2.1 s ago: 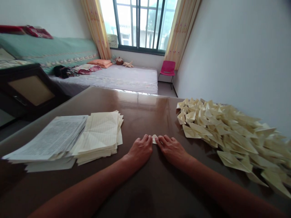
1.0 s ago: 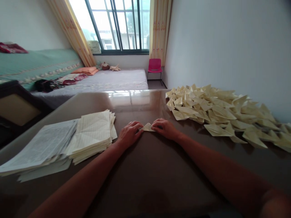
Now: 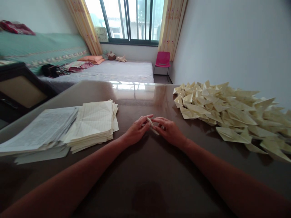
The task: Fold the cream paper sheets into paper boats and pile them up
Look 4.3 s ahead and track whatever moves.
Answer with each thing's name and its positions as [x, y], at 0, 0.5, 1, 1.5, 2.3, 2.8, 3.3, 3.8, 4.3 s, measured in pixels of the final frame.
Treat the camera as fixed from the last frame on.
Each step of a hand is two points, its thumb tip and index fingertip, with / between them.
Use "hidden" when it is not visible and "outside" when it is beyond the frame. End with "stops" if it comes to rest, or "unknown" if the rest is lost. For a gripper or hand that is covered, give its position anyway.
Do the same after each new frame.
cream paper boat: [151, 124] [152, 129] [153, 131] [156, 127] [154, 133] stops
left hand: [152, 123]/[154, 116] [154, 126]/[157, 119] [154, 127]/[158, 119] [153, 133]/[159, 118] [150, 131]/[151, 130] [151, 135]/[151, 136] [155, 135]/[155, 131] [156, 136]/[153, 131] [153, 136]/[154, 136]
right hand: [154, 127]/[150, 122] [154, 129]/[150, 124] [155, 131]/[148, 128] [155, 129]/[152, 126] [158, 131]/[156, 131] [159, 134]/[157, 135] [156, 134]/[152, 129] [156, 134]/[154, 129] [161, 135]/[155, 135]

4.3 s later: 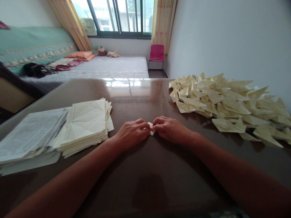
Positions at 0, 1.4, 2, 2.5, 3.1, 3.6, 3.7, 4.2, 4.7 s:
cream paper boat: [151, 128] [152, 129] [153, 128] [150, 128] [151, 121] [153, 126] [153, 127] [150, 126] [150, 127]
left hand: [150, 133]/[151, 133] [152, 134]/[153, 122] [151, 126]/[150, 125] [150, 124]/[150, 124] [154, 128]/[152, 119] [153, 127]/[148, 131] [152, 126]/[147, 131] [148, 123]/[149, 124] [146, 125]/[146, 127]
right hand: [158, 132]/[152, 132] [155, 133]/[153, 124] [154, 125]/[154, 127] [153, 125]/[153, 128] [155, 119]/[156, 120] [152, 123]/[158, 127] [153, 123]/[155, 128] stops

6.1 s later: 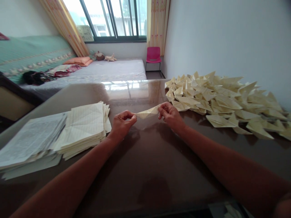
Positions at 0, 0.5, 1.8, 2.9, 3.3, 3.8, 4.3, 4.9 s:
cream paper boat: [148, 113] [146, 117] [146, 118] [148, 118] [148, 121] [162, 104] [167, 100] [167, 102]
left hand: [137, 117]/[135, 119] [147, 127]/[143, 120] [144, 121]/[138, 118] [137, 121]/[138, 121] [140, 123]/[142, 124] [139, 120]/[142, 114] [138, 121]/[143, 118] [138, 125]/[143, 123]
right hand: [158, 108]/[161, 111] [153, 115]/[155, 115] [150, 121]/[151, 119] [156, 120]/[156, 115] [154, 119]/[152, 120] [168, 107]/[166, 105] [167, 105]/[171, 100] [155, 121]/[152, 122]

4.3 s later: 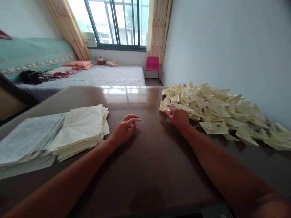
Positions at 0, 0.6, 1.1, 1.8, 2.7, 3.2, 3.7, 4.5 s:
cream lined paper sheet: [80, 126] [80, 126] [82, 128] [79, 127] [76, 127] [74, 129] [75, 129] [77, 128]
left hand: [137, 124]/[141, 122] [136, 129]/[140, 127] [84, 146]/[87, 127] [73, 148]/[81, 136] [80, 141]/[85, 134] [82, 143]/[94, 123] unknown
right hand: [164, 111]/[168, 106] [152, 126]/[150, 127] stops

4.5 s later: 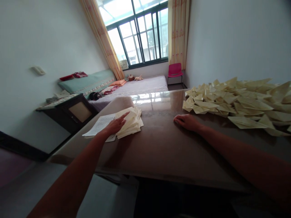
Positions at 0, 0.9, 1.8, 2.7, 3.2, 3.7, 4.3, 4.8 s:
cream lined paper sheet: [126, 119] [172, 129] [167, 124] [169, 123] stops
left hand: [126, 120]/[127, 112] [168, 148]/[173, 136] [163, 132]/[165, 133] [163, 135]/[168, 130] [166, 138]/[172, 133] [169, 139]/[172, 136] [169, 137]/[167, 133] [163, 132]/[163, 131]
right hand: [175, 120]/[175, 121] [186, 135]/[180, 136] [176, 124]/[173, 123] [178, 124]/[173, 123] [181, 124]/[176, 122] [176, 143]/[173, 132] [175, 133]/[179, 131] [180, 127]/[180, 128]

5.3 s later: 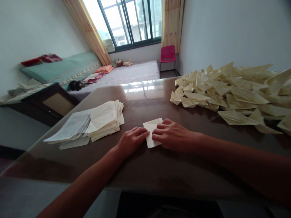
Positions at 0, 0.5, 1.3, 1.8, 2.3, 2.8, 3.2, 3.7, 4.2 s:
left hand: [147, 137]/[151, 134] [145, 143]/[150, 141] [143, 142]/[145, 136] [151, 147]/[152, 128] [150, 149]/[153, 132] [150, 147]/[155, 133] unknown
right hand: [160, 142]/[157, 141] [163, 135]/[160, 138] [159, 124]/[165, 125] [158, 125]/[165, 125] [160, 124]/[163, 123] [160, 123]/[161, 120] [154, 154]/[151, 133] [160, 149]/[163, 132] [153, 151]/[151, 134]

